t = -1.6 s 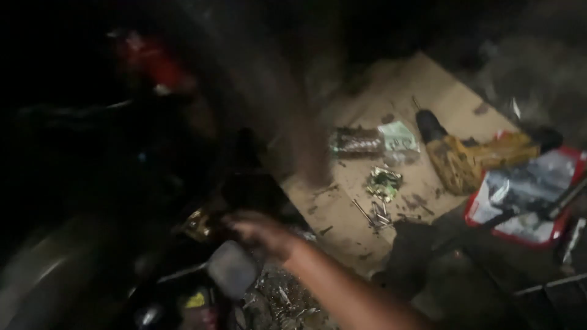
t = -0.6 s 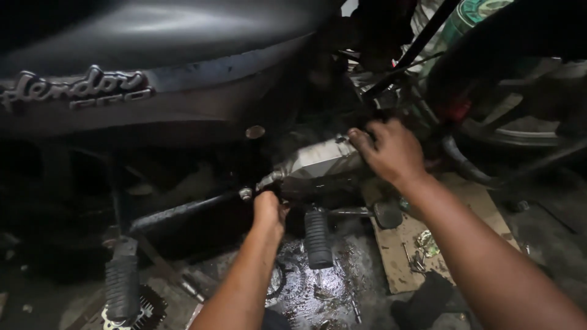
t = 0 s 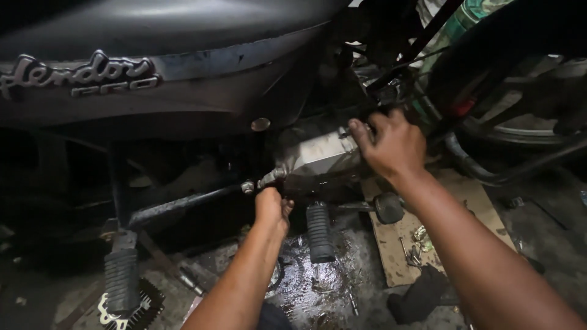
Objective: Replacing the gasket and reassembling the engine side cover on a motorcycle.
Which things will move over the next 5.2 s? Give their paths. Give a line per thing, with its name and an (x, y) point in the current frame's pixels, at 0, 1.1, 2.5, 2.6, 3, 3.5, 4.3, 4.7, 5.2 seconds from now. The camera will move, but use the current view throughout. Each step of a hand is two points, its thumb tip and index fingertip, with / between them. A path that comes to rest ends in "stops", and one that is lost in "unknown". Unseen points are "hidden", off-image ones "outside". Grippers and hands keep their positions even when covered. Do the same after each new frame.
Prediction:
silver metal engine side cover: (323, 159) (321, 163) (425, 268) (424, 283) (358, 312) (374, 325) (389, 328) stops
left hand: (278, 189)/(284, 184) (267, 193)/(284, 192) (354, 304)/(348, 263) (347, 318)/(349, 278) (347, 272)/(340, 254) (302, 224)/(312, 221) (276, 177)/(263, 188) (283, 172)/(268, 181) (283, 173)/(264, 183)
right hand: (353, 125)/(373, 124) (345, 121)/(378, 133) (489, 281)/(473, 265) (472, 302)/(464, 288) (387, 323)/(396, 308) (402, 323)/(404, 313) (352, 132)/(361, 119) (341, 126)/(330, 111) (330, 141)/(341, 131)

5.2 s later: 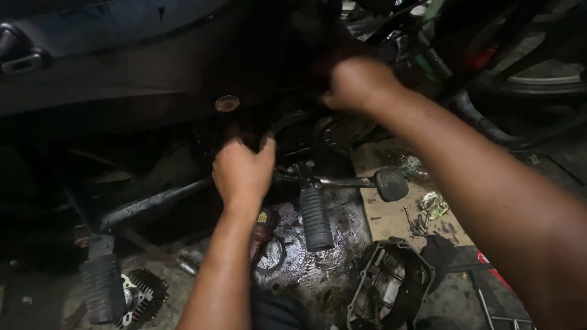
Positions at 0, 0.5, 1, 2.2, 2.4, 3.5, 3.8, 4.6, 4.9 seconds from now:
silver metal engine side cover: (390, 285) (390, 285) (390, 285) (390, 285) (390, 285) (390, 285) (390, 285) (390, 285) (383, 311)
yellow and green gasket: hidden hidden (279, 128) (347, 162) (418, 191) (489, 322) (461, 321) (383, 312) (380, 308)
left hand: (271, 137)/(252, 149) (271, 135)/(250, 139) (252, 145)/(230, 158) (230, 191)/(223, 167) (246, 195)/(241, 173) (390, 308)/(390, 303) (409, 310)/(403, 303) (366, 300)/(356, 281) (360, 303)/(352, 279)
right hand: (326, 101)/(337, 89) (311, 94)/(322, 78) (317, 105)/(317, 77) (402, 132)/(387, 119) (463, 166)/(452, 148) outside/(518, 322) (524, 329)/(514, 312) outside/(411, 320) outside/(410, 318)

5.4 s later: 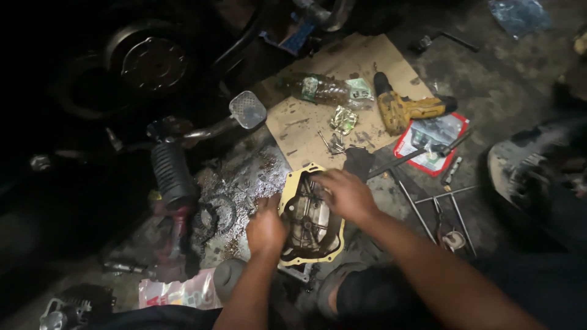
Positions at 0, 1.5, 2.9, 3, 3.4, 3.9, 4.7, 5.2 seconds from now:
silver metal engine side cover: (310, 216) (313, 217) (318, 225) (318, 225) (315, 225) (314, 225) (318, 218) (319, 219)
yellow and green gasket: (310, 215) (313, 215) (318, 223) (317, 224) (314, 224) (314, 224) (318, 218) (319, 219)
left hand: (286, 214)/(276, 196) (296, 229)/(273, 214) (283, 236)/(281, 216) (283, 238)/(281, 215) (282, 237)/(278, 215) (278, 237)/(277, 217) (284, 245)/(275, 236) (263, 219)/(281, 230)
right hand: (325, 193)/(317, 177) (291, 177)/(289, 174) (302, 182)/(299, 181) (302, 181)/(297, 181) (301, 183)/(295, 183) (302, 182)/(297, 184) (360, 186)/(357, 179) (350, 181)/(351, 183)

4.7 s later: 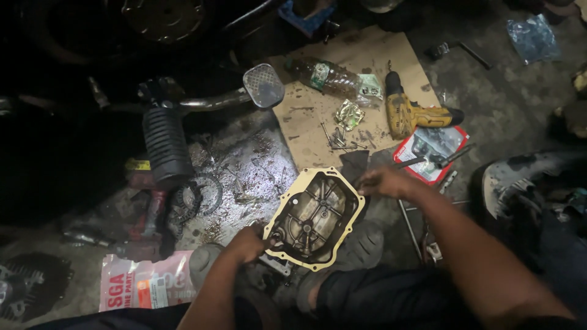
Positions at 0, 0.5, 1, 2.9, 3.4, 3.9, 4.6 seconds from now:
silver metal engine side cover: (315, 218) (315, 219) (324, 207) hidden hidden outside (261, 47)
yellow and green gasket: (315, 218) (315, 219) (324, 206) hidden hidden outside outside
left hand: (276, 242)/(266, 232) (260, 213)/(275, 227) (255, 197)/(278, 208) unknown
right hand: (361, 192)/(358, 184) (352, 185)/(350, 187) (373, 170)/(364, 185) unknown

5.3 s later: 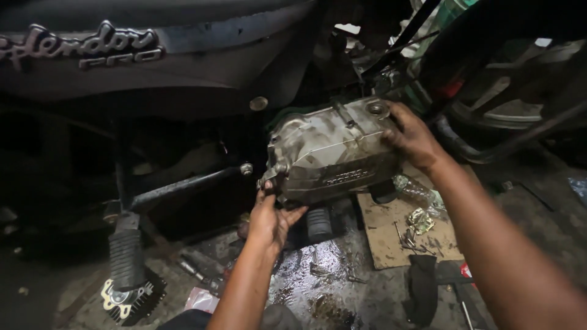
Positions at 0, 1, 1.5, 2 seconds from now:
right hand: (384, 137)/(377, 103) (385, 115)/(379, 95) (378, 125)/(374, 106) (382, 125)/(374, 117)

